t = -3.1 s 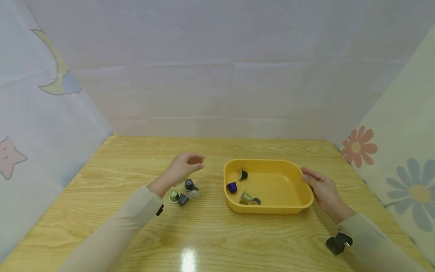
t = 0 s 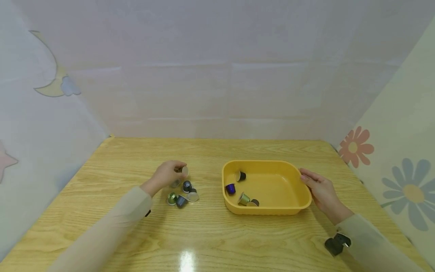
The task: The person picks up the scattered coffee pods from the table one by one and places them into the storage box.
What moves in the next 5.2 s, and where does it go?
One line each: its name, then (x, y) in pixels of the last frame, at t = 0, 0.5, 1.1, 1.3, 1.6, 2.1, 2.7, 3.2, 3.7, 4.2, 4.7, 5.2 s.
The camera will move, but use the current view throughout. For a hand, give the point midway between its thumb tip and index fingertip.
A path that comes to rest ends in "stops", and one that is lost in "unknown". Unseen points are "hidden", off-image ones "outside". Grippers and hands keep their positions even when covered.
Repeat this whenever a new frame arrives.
olive-gold coffee pod: (183, 171) (189, 172) (205, 178) (210, 179) (216, 177) (227, 176) (236, 177) (241, 178) (243, 179) (241, 187) stops
left hand: (190, 170) (197, 171) (214, 178) (218, 179) (224, 178) (235, 177) (245, 179) (250, 180) (252, 180) (247, 178) (227, 173) (211, 174)

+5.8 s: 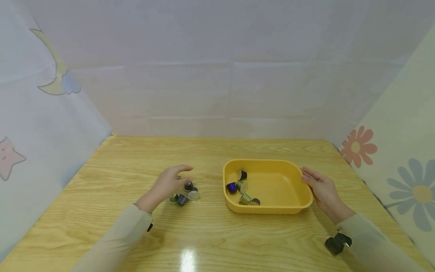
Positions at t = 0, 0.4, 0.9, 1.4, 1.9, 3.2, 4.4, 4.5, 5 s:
dark gray coffee pod: (176, 179) (176, 179) (176, 179) (176, 179) (175, 179) (187, 176) (208, 180) (210, 181) (218, 180)
left hand: (197, 175) (188, 175) (181, 178) (181, 180) (181, 180) (193, 176) (216, 181) (218, 181) (226, 183)

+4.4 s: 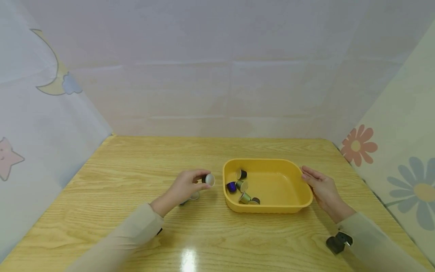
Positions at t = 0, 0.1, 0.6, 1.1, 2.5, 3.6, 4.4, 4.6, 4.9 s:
dark gray coffee pod: (207, 179) (210, 180) (218, 180) (225, 179) (252, 185) (249, 193) stops
left hand: (215, 180) (217, 181) (225, 182) (233, 181) (262, 187) (237, 179) (204, 177) (199, 180) (192, 184)

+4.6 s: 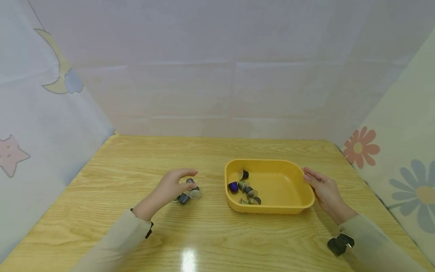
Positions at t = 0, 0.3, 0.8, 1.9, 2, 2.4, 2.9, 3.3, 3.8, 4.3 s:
shiny green coffee pod: (175, 196) (175, 196) (175, 196) (175, 196) (175, 195) (175, 194) (176, 183) (182, 178) (193, 179) (204, 181)
left hand: (201, 179) (194, 183) (186, 188) (182, 193) (183, 194) (180, 191) (180, 180) (185, 175) (196, 176) (207, 177)

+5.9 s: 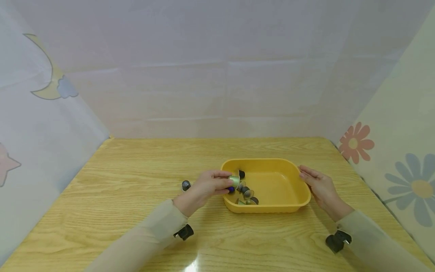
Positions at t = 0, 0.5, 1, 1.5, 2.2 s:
shiny green coffee pod: (235, 181) (244, 182) (254, 184) (262, 188) (268, 188)
left hand: (237, 180) (247, 179) (257, 182) (266, 186) (261, 184)

